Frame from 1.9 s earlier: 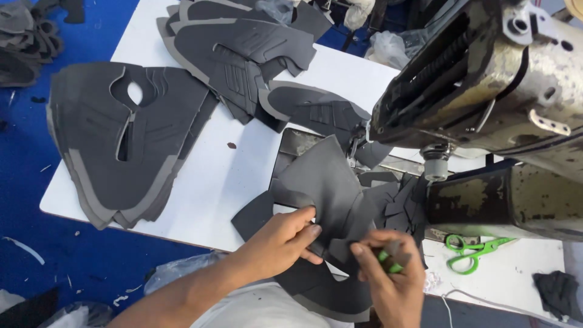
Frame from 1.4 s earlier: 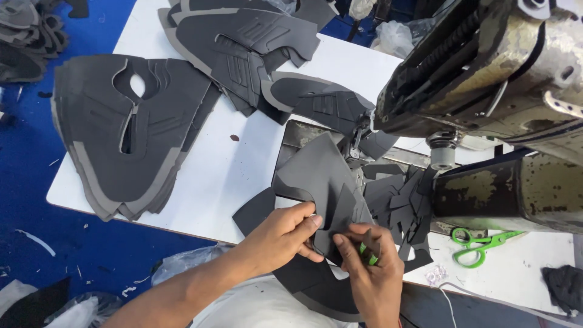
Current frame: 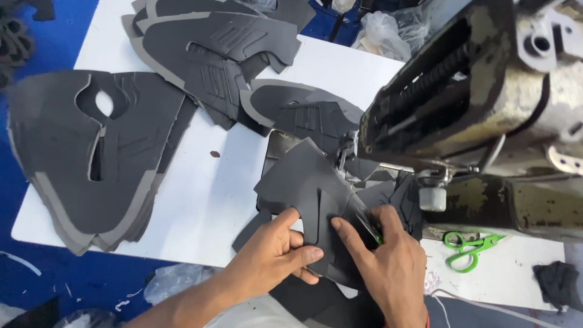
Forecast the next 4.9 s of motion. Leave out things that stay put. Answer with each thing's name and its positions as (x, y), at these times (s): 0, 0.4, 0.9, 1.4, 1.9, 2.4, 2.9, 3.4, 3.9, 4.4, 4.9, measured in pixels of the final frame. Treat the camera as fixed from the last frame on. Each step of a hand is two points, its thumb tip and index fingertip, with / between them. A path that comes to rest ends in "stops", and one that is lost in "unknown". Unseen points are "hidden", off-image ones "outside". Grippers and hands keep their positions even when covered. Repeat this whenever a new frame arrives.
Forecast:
dark grey shoe upper: (314, 228) (318, 211) (324, 188) (329, 179) (329, 167) (333, 157) (334, 158) (334, 149) (309, 140) (306, 144) (312, 134)
green thread snips: (372, 231) (373, 206) (379, 184) (395, 188) hidden hidden hidden hidden (372, 194) (376, 196) (364, 230)
small dark fabric patch: (351, 230) (352, 203) (356, 177) (361, 170) (352, 144) (358, 106) (359, 104) hidden hidden hidden hidden
left hand: (318, 246)/(297, 240) (319, 223)/(303, 219) (323, 190)/(316, 186) (325, 183)/(315, 178) (328, 163)/(316, 154) (331, 138)/(319, 132) (331, 137)/(329, 124) (368, 96)/(364, 34) (291, 152)/(273, 133) (288, 162)/(279, 157) (289, 137)/(276, 137)
right hand: (337, 223)/(371, 228) (337, 201)/(372, 199) (340, 171)/(375, 165) (393, 197)/(359, 170) (387, 176)/(368, 152) (381, 139)/(386, 128) (380, 144)/(390, 125) (397, 143)/(407, 123) (342, 179)/(347, 167) (342, 186)/(345, 174) (337, 222)/(336, 217)

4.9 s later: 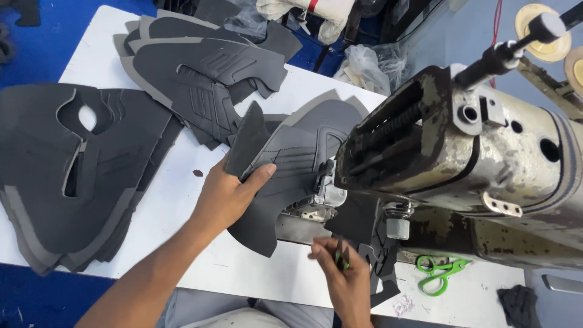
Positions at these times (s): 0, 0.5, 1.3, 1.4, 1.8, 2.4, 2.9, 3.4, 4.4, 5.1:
dark grey shoe upper: (273, 122) (249, 129) (171, 92) (190, 65) (200, 53) stops
dark grey shoe upper: (293, 164) (295, 166) (299, 161) (285, 161) (292, 173) (286, 176) (291, 182) (289, 214) (300, 183) (300, 175)
green thread snips: (342, 257) (325, 242) (287, 206) (279, 215) (342, 265) (330, 242) (328, 239) (333, 232) (345, 218) (364, 237)
left hand: (271, 167)/(259, 165) (255, 132)/(286, 134) (256, 154)/(184, 164) (277, 144)/(219, 116) (283, 172)/(285, 169) (276, 182)/(272, 168) (311, 164)/(315, 141) (314, 209)/(307, 188) (300, 156)/(309, 113) (302, 203)/(302, 164)
right hand: (316, 248)/(315, 243) (321, 257)/(309, 260) (260, 193)/(280, 196) (261, 206)/(277, 206) (320, 255)/(329, 246) (313, 235)/(328, 221) (310, 231)/(328, 227) (361, 218)/(346, 203) (323, 212)/(346, 222) (340, 224)/(354, 217)

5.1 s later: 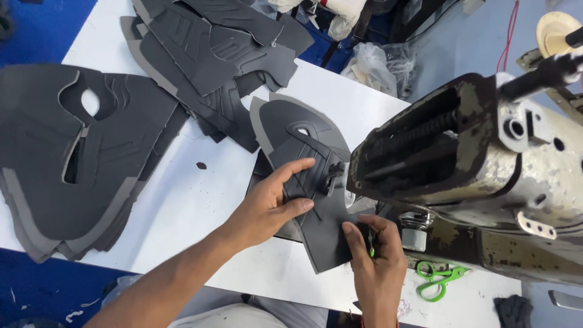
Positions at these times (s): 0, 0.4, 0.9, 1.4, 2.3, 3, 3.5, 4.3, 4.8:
dark grey shoe upper: (308, 173) (309, 156) (301, 101) (306, 142) stops
dark grey shoe upper: (75, 157) (75, 157) (75, 157) (75, 157) (77, 162) (189, 222) (224, 250) (279, 272) (273, 277)
green thread snips: (371, 242) (382, 218) (370, 224) (371, 224) (373, 224) (357, 263) (351, 275) (338, 298) (329, 298)
small dark fabric patch: hidden hidden hidden hidden hidden (326, 243) (316, 246) (312, 265) (301, 264)
left hand: (313, 204)/(314, 163) (317, 180)/(318, 143) (317, 156)/(320, 127) (228, 185)/(229, 166) (124, 158)/(80, 110) (172, 224)/(182, 207) (207, 273)/(204, 265) (278, 283)/(275, 289) (286, 292)/(279, 285)
right hand: (347, 228)/(361, 222) (360, 200)/(372, 201) (359, 213)/(360, 212) (342, 200)/(350, 193) (359, 218)/(361, 209) (344, 257)/(346, 250) (337, 256)/(332, 246) (311, 285)/(318, 269) (302, 286)/(309, 266)

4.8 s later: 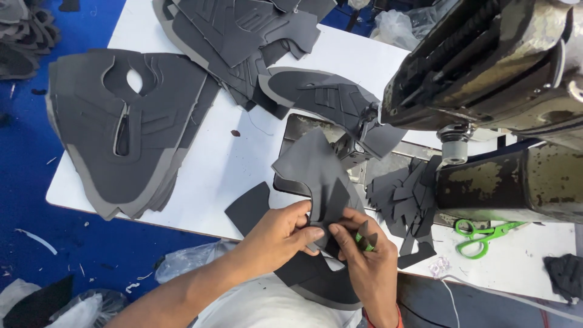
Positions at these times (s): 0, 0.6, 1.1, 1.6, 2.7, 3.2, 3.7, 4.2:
dark grey shoe upper: (310, 219) (323, 222) (323, 219) (330, 199) (345, 160) (347, 151) (346, 140) (355, 128)
green thread snips: (365, 239) (381, 228) (381, 227) (385, 196) (399, 151) (411, 158) hidden hidden
small dark fabric patch: (335, 210) (354, 223) (354, 221) (361, 197) (378, 154) (381, 150) (370, 127) (376, 90)
left hand: (323, 231)/(316, 227) (320, 228)/(310, 227) (321, 225)/(320, 212) (334, 218)/(328, 198) (346, 167)/(344, 160) (346, 159)/(338, 135) (349, 136)/(342, 111) (354, 109)/(347, 100)
right hand: (338, 230)/(343, 212) (358, 220)/(367, 203) (359, 218)/(371, 203) (353, 191)/(387, 190) (362, 141)/(396, 132) (381, 150)/(408, 149) (408, 155)/(387, 129) (399, 128)/(399, 114)

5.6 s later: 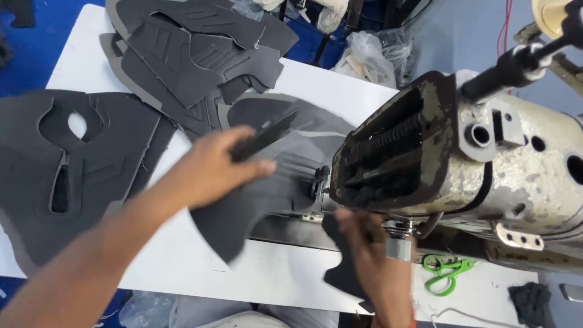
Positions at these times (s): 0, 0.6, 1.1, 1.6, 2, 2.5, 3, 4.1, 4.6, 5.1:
dark grey shoe upper: (264, 109) (264, 109) (245, 120) (127, 103) (179, 117) (193, 110) stops
dark grey shoe upper: (282, 178) (281, 176) (286, 181) (286, 181) (299, 171) (284, 188) (284, 185) (289, 229) (289, 196) (296, 189)
green thread snips: hidden (363, 272) (343, 261) (314, 246) (281, 237) (341, 276) (327, 259) hidden (356, 223) (350, 229)
left hand: (274, 169)/(254, 142) (259, 192)/(255, 164) (243, 159)/(276, 130) (227, 153)/(172, 197) (239, 213)/(162, 239) (278, 185)/(287, 181) (283, 203)/(282, 209) (311, 216)/(309, 189) (313, 175)/(324, 149) (282, 196)/(283, 148)
right hand: (346, 217)/(350, 209) (342, 254)/(335, 252) (338, 266)/(323, 265) (291, 247)/(317, 232) (255, 227)/(280, 220) (318, 263)/(328, 256) (310, 251)/(325, 238) (358, 222)/(351, 196) (324, 223)/(348, 221) (323, 217)/(345, 233)

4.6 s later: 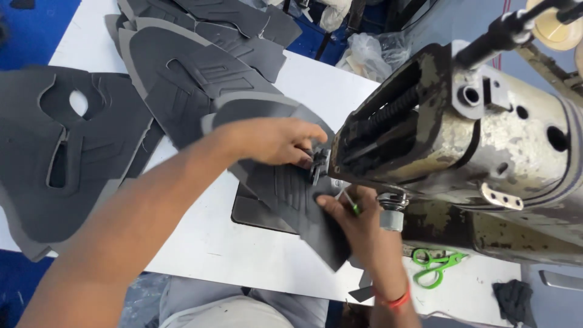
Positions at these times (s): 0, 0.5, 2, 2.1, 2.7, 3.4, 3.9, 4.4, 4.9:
dark grey shoe upper: (287, 178) (294, 170) (281, 92) (284, 97) (294, 145) stops
dark grey shoe upper: (60, 159) (60, 159) (60, 159) (60, 159) (74, 167) (54, 164) (269, 248) (277, 252) (251, 250)
green thread snips: (351, 204) (345, 210) hidden hidden hidden (387, 257) (399, 290) (358, 280) (336, 266)
small dark fabric patch: hidden hidden hidden hidden hidden (360, 241) (374, 258) (331, 260) (323, 249)
left hand: (311, 159)/(323, 135) (280, 175)/(283, 128) (304, 143)/(301, 109) (298, 137)/(291, 105) (122, 161)/(106, 128) (56, 155)/outside (262, 255)/(243, 256) (276, 261)/(260, 259) (202, 126)/(175, 113)
right hand: (319, 203)/(342, 203) (319, 197)/(340, 214) (379, 197)/(375, 190) (361, 206)/(360, 197) (370, 214)/(371, 202) (365, 246)/(367, 246) (373, 276)/(380, 268) (334, 273)/(345, 264) (324, 255)/(335, 246)

